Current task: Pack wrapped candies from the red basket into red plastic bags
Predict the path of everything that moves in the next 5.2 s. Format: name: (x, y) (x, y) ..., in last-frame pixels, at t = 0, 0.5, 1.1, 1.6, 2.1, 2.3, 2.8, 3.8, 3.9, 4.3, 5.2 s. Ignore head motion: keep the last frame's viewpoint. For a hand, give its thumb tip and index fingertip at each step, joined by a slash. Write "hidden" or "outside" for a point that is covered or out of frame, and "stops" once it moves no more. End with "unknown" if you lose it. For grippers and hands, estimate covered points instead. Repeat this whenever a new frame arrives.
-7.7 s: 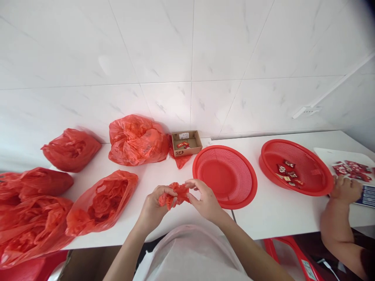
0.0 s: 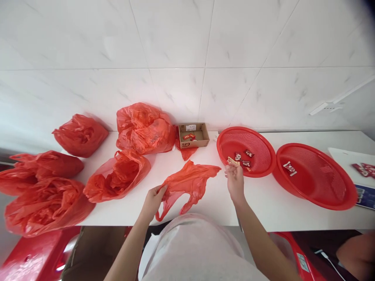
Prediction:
small red plastic bag: (187, 182) (188, 187) (197, 190) (202, 191) (197, 187) (194, 196) (203, 198) (202, 196) (202, 196) (204, 192) (197, 196)
red plastic basket: (246, 151) (246, 151) (246, 151) (246, 151) (246, 151) (246, 151) (246, 151) (244, 168) stops
handful of wrapped candies: hidden hidden hidden hidden hidden hidden (235, 159) (222, 166) (222, 167) (231, 165) (202, 185)
left hand: (170, 184)/(169, 193) (175, 191)/(172, 194) (172, 184)/(175, 183) (180, 193)/(185, 180) (184, 184)/(182, 176) (169, 185)/(170, 176) (180, 189)/(183, 180) (180, 188)/(179, 181) (179, 188)/(179, 181) (183, 185)/(181, 177) (178, 189)/(177, 179)
right hand: (226, 166)/(227, 166) (209, 183)/(204, 175) (209, 180)/(208, 175) (214, 177)/(210, 175) (198, 187)/(193, 186) (202, 204)/(196, 197) (214, 182)/(209, 177) (220, 167)/(222, 162) (221, 165)/(222, 163) (223, 170)/(222, 167) (198, 188)/(192, 183)

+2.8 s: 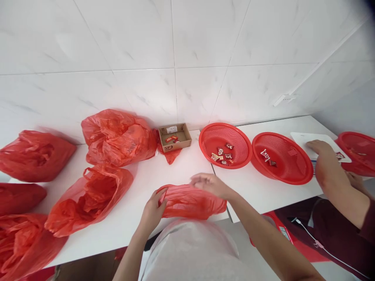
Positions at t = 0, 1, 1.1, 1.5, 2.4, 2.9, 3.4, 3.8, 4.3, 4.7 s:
small red plastic bag: (190, 202) (189, 200) (189, 200) (190, 195) (184, 201) (183, 200) (183, 200) (183, 199) (181, 199) (179, 201)
red plastic basket: (226, 145) (226, 162) stops
handful of wrapped candies: (216, 158) (207, 165) (207, 165) (213, 164) (187, 189) (178, 203) (178, 203) (178, 203) hidden hidden
handful of wrapped candies: hidden hidden hidden hidden (214, 178) (214, 174) (213, 171) (206, 172) (180, 203) (192, 197)
left hand: (165, 198)/(168, 188) (165, 197)/(165, 189) (165, 197)/(164, 189) (168, 193)/(166, 185) (164, 198)/(162, 187) (165, 199)/(162, 188) (165, 200)/(162, 189) (166, 196)/(163, 186) (164, 197)/(160, 187) (163, 199)/(159, 188)
right hand: (199, 184)/(193, 179) (205, 166)/(206, 161) (205, 163)/(206, 161) (206, 170)/(205, 167) (183, 194)/(177, 189) (203, 175)/(201, 166) (211, 174)/(209, 170) (205, 173)/(204, 173) (183, 200)/(178, 198) (192, 190)/(187, 187)

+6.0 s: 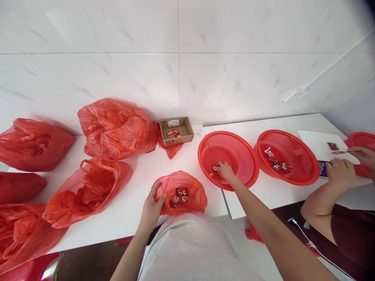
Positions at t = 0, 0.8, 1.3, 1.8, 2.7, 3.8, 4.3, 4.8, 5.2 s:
small red plastic bag: (181, 194) (181, 194) (178, 194) (179, 192) (177, 191) (168, 198) (164, 210) (166, 217) (169, 211)
handful of wrapped candies: (217, 168) (204, 170) (186, 185) (179, 186) (179, 186) hidden hidden hidden hidden
small orange wrapped candy: (211, 174) (211, 174) (211, 174) (211, 174) (195, 177) hidden hidden hidden hidden
left hand: (164, 192)/(160, 182) (166, 192)/(162, 181) (164, 195)/(159, 183) (163, 194)/(159, 183) (163, 193)/(155, 180) (124, 211)/(123, 217) (134, 228)/(137, 220) (174, 214)/(180, 214) (173, 207)/(182, 210)
right hand: (217, 169)/(218, 165) (210, 170)/(205, 165) (189, 191)/(186, 182) (207, 168)/(206, 162) (200, 170)/(191, 171) (200, 181)/(201, 186) (197, 195)/(199, 196) (161, 223)/(156, 213) (178, 218)/(177, 220)

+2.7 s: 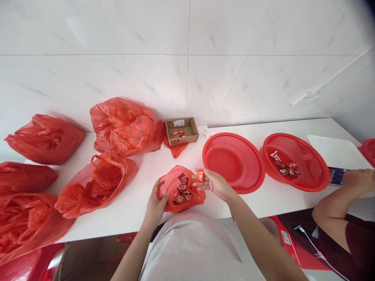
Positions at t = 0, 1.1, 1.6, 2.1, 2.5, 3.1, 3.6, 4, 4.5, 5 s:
small red plastic bag: (181, 190) (175, 192) (171, 202) (171, 210) (175, 204) (180, 211) (179, 187) (180, 201) (177, 204) (172, 193)
left hand: (167, 191)/(160, 178) (132, 204)/(130, 210) (142, 219)/(144, 213) (179, 211)/(184, 211) (178, 203)/(187, 206) (169, 203)/(176, 195) (165, 211)/(171, 214) (177, 195)/(184, 192) (174, 193)/(177, 196) (174, 202)/(176, 199)
right hand: (204, 169)/(195, 170) (205, 179)/(206, 184) (202, 193)/(204, 194) (167, 217)/(162, 208) (184, 214)/(182, 215) (176, 201)/(171, 204) (197, 163)/(197, 170) (179, 185)/(178, 191) (179, 186)/(184, 195) (181, 193)/(173, 188)

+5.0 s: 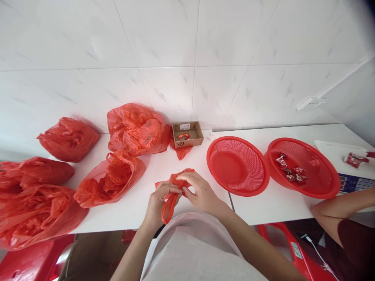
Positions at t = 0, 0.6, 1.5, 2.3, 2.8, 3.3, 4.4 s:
small red plastic bag: (178, 190) (179, 202) (165, 207) hidden hidden (127, 265) hidden
left hand: (180, 196)/(181, 193) (174, 191)/(173, 189) (151, 200)/(149, 209) unknown
right hand: (186, 188)/(179, 183) (179, 189)/(176, 187) (167, 196)/(165, 201) (183, 200)/(185, 204) (182, 202)/(185, 206) (186, 202)/(188, 206) (207, 192)/(203, 188)

